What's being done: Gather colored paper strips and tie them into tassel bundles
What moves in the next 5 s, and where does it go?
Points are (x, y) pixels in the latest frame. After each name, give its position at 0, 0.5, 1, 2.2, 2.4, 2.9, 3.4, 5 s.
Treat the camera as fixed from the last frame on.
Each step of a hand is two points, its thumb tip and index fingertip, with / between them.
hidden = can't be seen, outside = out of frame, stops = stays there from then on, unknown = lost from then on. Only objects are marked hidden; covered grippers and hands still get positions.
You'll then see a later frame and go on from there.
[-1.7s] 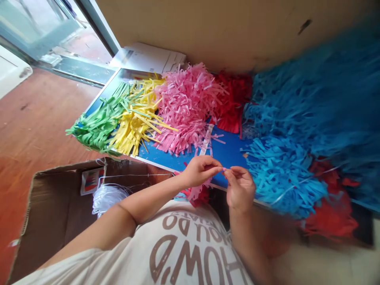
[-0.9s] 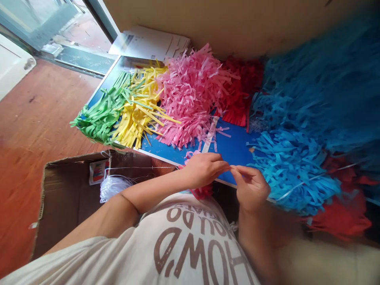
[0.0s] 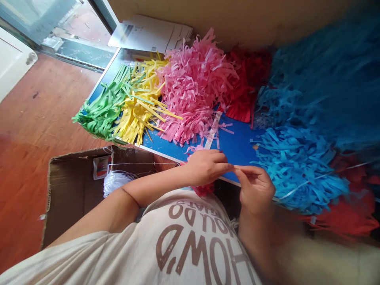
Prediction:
pink paper tassel: (199, 160) (200, 168) (203, 168) (217, 155) (216, 156) (219, 163) (219, 178) (198, 172)
white string: (293, 192) (291, 191) (293, 190) (301, 192) (309, 188) (327, 177) hidden hidden
left hand: (230, 171)/(232, 170) (232, 173)/(234, 172) (233, 174)/(234, 175) (245, 175)/(245, 175) (245, 174)/(247, 175) (247, 175)/(243, 175) (245, 173)/(247, 174) (219, 190)/(220, 191)
right hand: (236, 169)/(241, 169) (235, 173)/(240, 173) (237, 174)/(239, 174) (247, 178)/(246, 177) (250, 177)/(247, 176) (288, 172)/(285, 170) unknown

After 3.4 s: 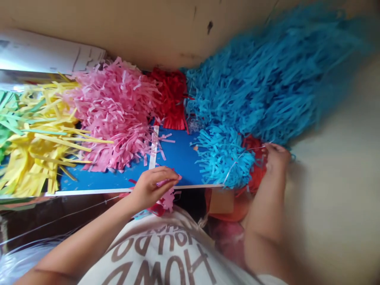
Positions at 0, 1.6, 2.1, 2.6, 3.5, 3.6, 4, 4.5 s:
pink paper tassel: (168, 194) (154, 195) (168, 203) stops
left hand: (178, 182)/(181, 182) (173, 206)/(173, 206) (81, 145)/(91, 141) (62, 138)/(67, 135) (42, 126)/(40, 137) (45, 131)/(45, 134) (67, 139)/(77, 137) (62, 137)/(65, 134)

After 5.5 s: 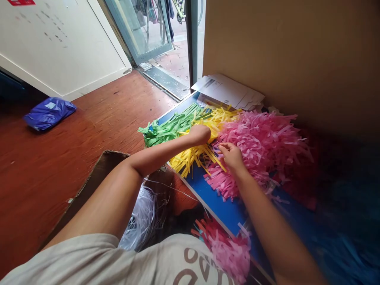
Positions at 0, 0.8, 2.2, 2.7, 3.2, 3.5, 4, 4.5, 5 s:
yellow fringed paper strip: hidden hidden hidden hidden hidden (199, 137) (203, 126) (258, 114) (338, 217)
left hand: (207, 137)/(205, 139) (207, 139)/(207, 137) (210, 135)/(203, 130) (212, 127)/(209, 124) (203, 132)/(205, 123) (198, 132)/(196, 131) (203, 88)/(207, 86) (280, 90)/(272, 99) (328, 211)/(363, 217)
right hand: (218, 145)/(217, 146) (216, 147)/(215, 148) (214, 135)/(213, 128) (208, 140)/(206, 130) (202, 148)/(201, 138) (205, 147)/(208, 142) (206, 150)/(205, 146) (235, 147)/(242, 120) (301, 200)/(287, 178)

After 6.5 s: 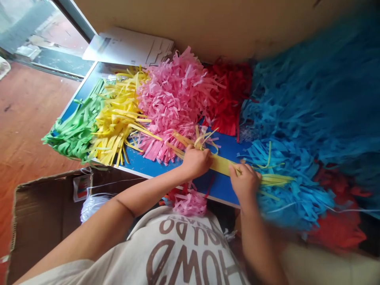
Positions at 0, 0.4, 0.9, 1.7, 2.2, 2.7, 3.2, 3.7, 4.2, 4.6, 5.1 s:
yellow fringed paper strip: (221, 165) (222, 164) (230, 168) (224, 161) (231, 166) (226, 166) stops
left hand: (210, 159)/(207, 158) (212, 156)/(206, 158) (218, 164)/(216, 165) (207, 154)/(210, 156) (221, 165)/(220, 164) (216, 162)/(210, 162) (213, 163)/(208, 162) (218, 167)/(215, 169) (214, 162)/(212, 164) (211, 159)/(207, 160) (213, 162)/(213, 162)
right hand: (232, 165)/(233, 169) (233, 165)/(233, 170) (242, 174)/(242, 169) (237, 168)/(234, 170) (238, 170)/(235, 171) (238, 168)/(239, 172) (237, 166)/(241, 173) (232, 171)/(231, 172) (230, 169)/(230, 171) (238, 168)/(239, 172) (236, 168)/(234, 170)

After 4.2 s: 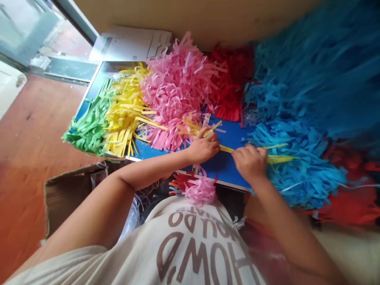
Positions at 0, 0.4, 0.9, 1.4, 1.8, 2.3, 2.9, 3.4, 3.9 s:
yellow fringed paper strip: (227, 149) (228, 150) (229, 150) (229, 149) (230, 148) (225, 150) (224, 152) (224, 148) (225, 180)
left hand: (218, 147)/(217, 151) (215, 145)/(211, 146) (218, 147)/(217, 148) (223, 146)/(219, 147) (224, 146)/(221, 145) (214, 150)/(214, 150) (213, 147)/(209, 147) (220, 152)/(217, 152) (211, 173)/(219, 176)
right hand: (235, 153)/(235, 155) (243, 153)/(244, 156) (241, 152)/(238, 154) (235, 152)/(236, 153) (237, 147)/(238, 150) (235, 153)/(234, 155) (237, 152)/(239, 156) (228, 150)/(227, 155) (226, 176)/(223, 178)

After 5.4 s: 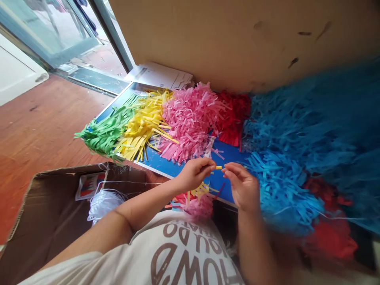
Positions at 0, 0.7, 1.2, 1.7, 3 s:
yellow fringed paper strip: (205, 182) (207, 190) (205, 175) (203, 170) (211, 190)
white string: (284, 209) (281, 211) (281, 213) (275, 196) (276, 202)
left hand: (218, 166)/(216, 171) (222, 180)/(221, 179) (225, 181)/(228, 179) (236, 184)/(235, 184) (224, 177)/(218, 174)
right hand: (226, 170)/(225, 168) (226, 179)/(227, 176) (230, 180)/(234, 175) (239, 188)/(240, 183) outside

